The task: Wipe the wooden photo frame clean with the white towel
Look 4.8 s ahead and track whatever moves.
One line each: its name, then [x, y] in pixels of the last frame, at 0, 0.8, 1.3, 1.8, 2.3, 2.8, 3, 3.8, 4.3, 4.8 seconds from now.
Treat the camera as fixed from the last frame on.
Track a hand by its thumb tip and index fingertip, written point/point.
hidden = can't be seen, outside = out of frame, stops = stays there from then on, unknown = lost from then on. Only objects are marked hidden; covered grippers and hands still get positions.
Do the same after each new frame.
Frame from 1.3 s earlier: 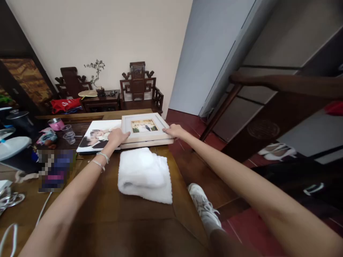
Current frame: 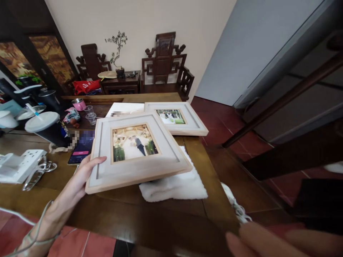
wooden photo frame with golden wedding picture: [134, 143] [146, 169] [156, 189] [159, 180] [160, 179] [162, 177] stops
white towel: [177, 183] [211, 175] [274, 162] [199, 147] [188, 160] [192, 185] [185, 208] [178, 198] [167, 188] [178, 202]

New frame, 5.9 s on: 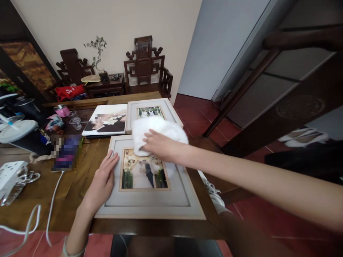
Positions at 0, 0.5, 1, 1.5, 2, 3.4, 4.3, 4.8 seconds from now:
white towel: [159, 136] [196, 187] [167, 142] [165, 162] [174, 189] [138, 146] [144, 191] [185, 152]
left hand: [114, 169]/[122, 156] [114, 168]/[122, 156] [112, 167]/[119, 155] [114, 167]/[119, 155] [113, 166]/[118, 155] [110, 167]/[113, 153] [111, 168]/[117, 158] [111, 169]/[118, 158]
right hand: [154, 147]/[145, 151] [195, 217]/[176, 215] [168, 160]/[151, 154] [171, 181]/[143, 173] [176, 231]/[145, 214] [137, 167]/[119, 162] [150, 227]/[128, 226] [192, 170]/[172, 173]

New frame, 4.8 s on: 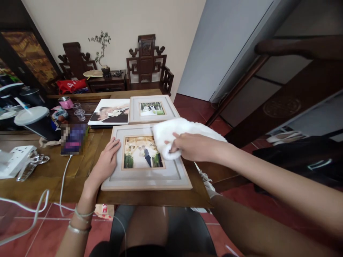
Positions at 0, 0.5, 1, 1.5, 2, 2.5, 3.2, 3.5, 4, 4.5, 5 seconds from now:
white towel: [182, 137] [192, 166] [138, 136] [141, 141] [141, 126] [180, 148] [181, 167] [161, 140] [156, 176] [144, 136] [142, 155]
left hand: [117, 151]/[123, 144] [116, 151]/[122, 143] [116, 148]/[115, 134] [120, 150]/[120, 138] [114, 155]/[124, 145] [115, 154]/[124, 144] [119, 153]/[124, 142] [122, 150]/[124, 142] [120, 151]/[124, 143] [120, 148]/[120, 137] [118, 147]/[119, 137]
right hand: [187, 151]/[171, 155] [192, 192]/[176, 194] [127, 155]/[123, 152] [137, 158]/[126, 155] [139, 140]/[127, 139] [184, 163]/[164, 166] [187, 193]/[162, 188] [162, 162]/[141, 153] [162, 199]/[136, 203] [144, 155]/[128, 150] [140, 176]/[125, 178]

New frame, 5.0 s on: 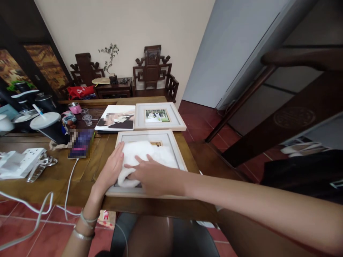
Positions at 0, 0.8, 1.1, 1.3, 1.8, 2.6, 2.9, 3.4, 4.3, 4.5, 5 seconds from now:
white towel: [147, 161] [150, 171] [175, 168] [167, 171] [201, 164] [187, 156] [164, 133] [162, 177] [159, 169] [159, 139] [156, 173]
left hand: [124, 153]/[125, 143] [125, 157]/[127, 145] stops
right hand: [144, 183]/[130, 184] [148, 197]/[132, 195] [182, 191]/[176, 205] [167, 194]/[160, 205] [197, 184]/[184, 191] [186, 167]/[165, 165] [166, 146]/[152, 144] [168, 206]/[139, 195] [164, 196]/[138, 184] [158, 158]/[141, 150] [152, 194]/[137, 199]

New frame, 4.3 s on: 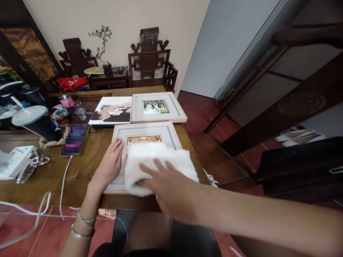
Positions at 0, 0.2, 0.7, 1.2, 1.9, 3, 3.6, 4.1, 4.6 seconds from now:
white towel: [159, 166] [159, 132] [156, 171] [144, 138] [154, 162] [138, 126] [186, 136] [180, 129] [177, 143]
left hand: [122, 152]/[125, 142] [122, 152]/[126, 142] [122, 151]/[125, 141] [120, 149]/[122, 135] [122, 152]/[127, 143] stops
right hand: [165, 195]/[137, 182] [157, 153]/[139, 144] [153, 195]/[136, 199] [129, 158]/[124, 153] [147, 190]/[135, 189] [134, 139]/[124, 138] [183, 151]/[171, 153] [180, 145]/[165, 144] unknown

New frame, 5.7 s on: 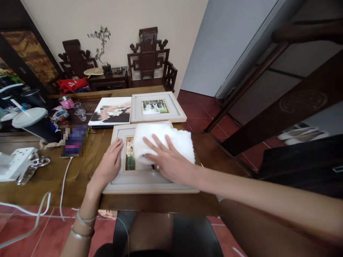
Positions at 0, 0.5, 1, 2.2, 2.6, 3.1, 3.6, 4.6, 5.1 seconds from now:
white towel: [163, 145] [162, 163] [158, 125] [156, 147] [152, 141] [145, 154] [159, 165] [148, 123] [160, 124]
left hand: [120, 153]/[126, 142] [120, 153]/[126, 143] [120, 153]/[125, 143] [120, 152]/[125, 142] [121, 150]/[122, 136] [117, 150]/[120, 136] [119, 152]/[126, 144] stops
right hand: [161, 164]/[142, 156] [160, 186]/[140, 180] [163, 143]/[143, 141] [153, 171]/[135, 163] [144, 154]/[133, 154] [132, 178]/[125, 174] [147, 194]/[139, 189] [143, 136]/[133, 132] [158, 135]/[149, 138]

